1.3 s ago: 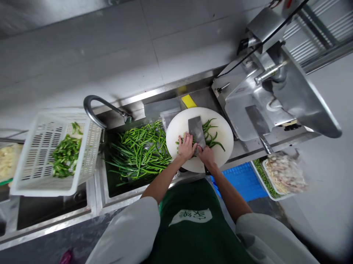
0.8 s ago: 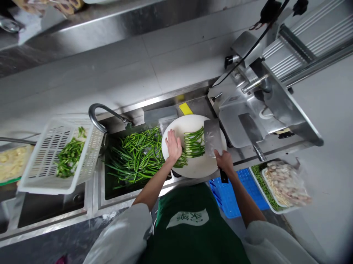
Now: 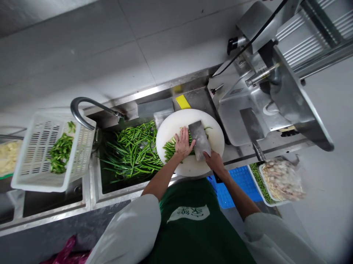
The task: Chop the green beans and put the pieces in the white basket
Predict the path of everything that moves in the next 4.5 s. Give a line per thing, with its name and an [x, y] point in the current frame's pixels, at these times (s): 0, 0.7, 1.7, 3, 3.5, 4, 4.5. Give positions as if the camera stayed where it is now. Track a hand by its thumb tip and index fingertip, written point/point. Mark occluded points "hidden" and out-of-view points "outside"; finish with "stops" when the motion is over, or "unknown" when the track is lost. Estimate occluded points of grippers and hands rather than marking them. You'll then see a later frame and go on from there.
steel cleaver with black handle: [200, 143] [193, 136] [225, 145] [201, 139] [198, 135] [222, 139] [208, 138]
left hand: [194, 141]/[187, 129] [193, 140]/[187, 129] [201, 152]/[199, 137] [199, 140]/[192, 128] [197, 142]/[192, 131] [190, 130]/[186, 120] [203, 139]/[198, 128]
right hand: [203, 152]/[207, 154] [195, 150]/[198, 154] [224, 155]/[224, 160] [204, 150]/[207, 151] [200, 148]/[204, 151] [223, 147]/[224, 152] [213, 146]/[215, 149]

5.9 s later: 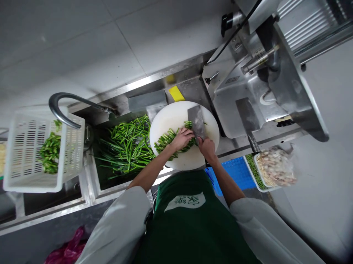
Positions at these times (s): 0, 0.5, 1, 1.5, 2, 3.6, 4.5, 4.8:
steel cleaver with black handle: [197, 124] [199, 124] [204, 157] [200, 156] [201, 159] [219, 125] [208, 128] [204, 127]
left hand: [191, 138]/[195, 138] [185, 156]/[188, 155] [187, 155]/[188, 154] [186, 157]/[189, 155] [184, 159]/[187, 155] [201, 141]/[203, 138] [202, 131]/[195, 120] [202, 131]/[195, 120]
right hand: [199, 138]/[203, 142] [206, 137]/[209, 138] [224, 168]/[226, 167] [219, 166]/[222, 165] [219, 168]/[223, 167] [221, 134]/[222, 139] [212, 140]/[214, 143] [207, 139]/[209, 142]

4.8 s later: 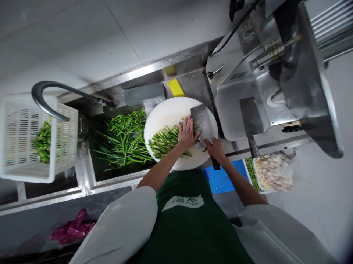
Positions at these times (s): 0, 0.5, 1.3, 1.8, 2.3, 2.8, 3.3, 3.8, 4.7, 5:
steel cleaver with black handle: [202, 126] [200, 122] [217, 129] [215, 131] [212, 127] [209, 119] [235, 128] [220, 127] [215, 140] [216, 145]
left hand: [200, 132]/[193, 119] [194, 140]/[194, 128] [200, 131]/[198, 121] [208, 133]/[203, 119] [208, 134]/[203, 119] [203, 138]/[202, 124] [209, 135]/[209, 134] [208, 139]/[206, 126] [212, 143]/[208, 127] [211, 142]/[208, 127]
right hand: [205, 140]/[207, 143] [202, 135]/[204, 138] [218, 141]/[218, 146] [217, 143]/[218, 146] [212, 139]/[212, 143] [208, 131]/[208, 135] [231, 143]/[230, 147] [222, 139]/[225, 144] [218, 152]/[220, 156] [219, 160]/[220, 163]

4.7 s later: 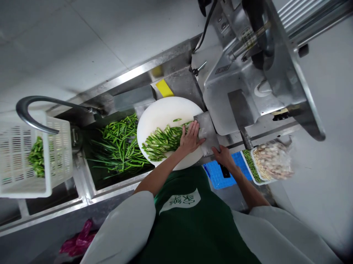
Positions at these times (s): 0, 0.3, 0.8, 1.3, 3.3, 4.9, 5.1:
steel cleaver with black handle: [208, 136] [209, 141] [219, 137] [191, 132] outside hidden [179, 158]
white plastic basket: [32, 155] [32, 155] [32, 155] [32, 155] [32, 155] [67, 208] [64, 208]
bunch of green beans: [167, 141] [167, 140] [176, 137] [176, 136] [18, 158] [80, 202] [80, 202]
left hand: [205, 139]/[199, 124] [204, 138]/[199, 123] [164, 147]/[152, 133] [173, 141]/[161, 130] [3, 168]/outside [83, 210]/[88, 206] [98, 196]/[103, 192]
right hand: [212, 148]/[214, 152] [214, 155]/[216, 158] [225, 154]/[226, 155] [198, 156]/[198, 154] [23, 183]/[31, 183] unknown

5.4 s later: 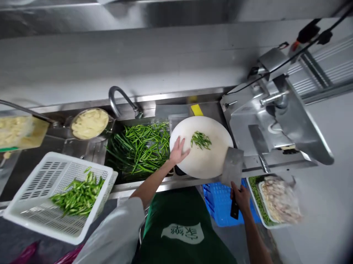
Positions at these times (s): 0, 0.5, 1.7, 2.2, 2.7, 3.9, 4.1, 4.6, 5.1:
steel cleaver with black handle: [232, 170] [216, 150] [193, 157] hidden hidden [226, 153] [226, 153] [224, 152] [225, 150]
small pile of green bean pieces: [201, 140] [211, 139] hidden hidden hidden hidden hidden hidden hidden
handful of whole green beans: hidden hidden hidden hidden [153, 146] [200, 138] [198, 138] [201, 137] [200, 140]
left hand: [189, 150]/[185, 139] [221, 149]/[217, 139] [156, 142]/[156, 142] unknown
right hand: [231, 182]/[234, 191] [214, 160]/[218, 166] [192, 165]/[199, 172] unknown

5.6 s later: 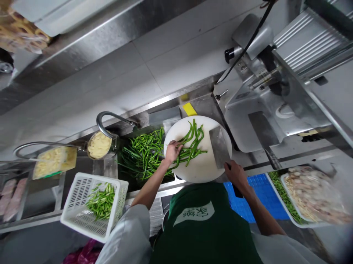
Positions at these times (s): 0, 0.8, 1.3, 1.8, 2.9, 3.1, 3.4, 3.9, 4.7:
handful of whole green beans: [189, 145] [189, 147] [191, 145] [189, 148] [189, 148] [192, 145] [198, 143] [182, 109] [197, 147]
left hand: [183, 146]/[183, 146] [176, 127]/[179, 125] [193, 129]/[190, 129] unknown

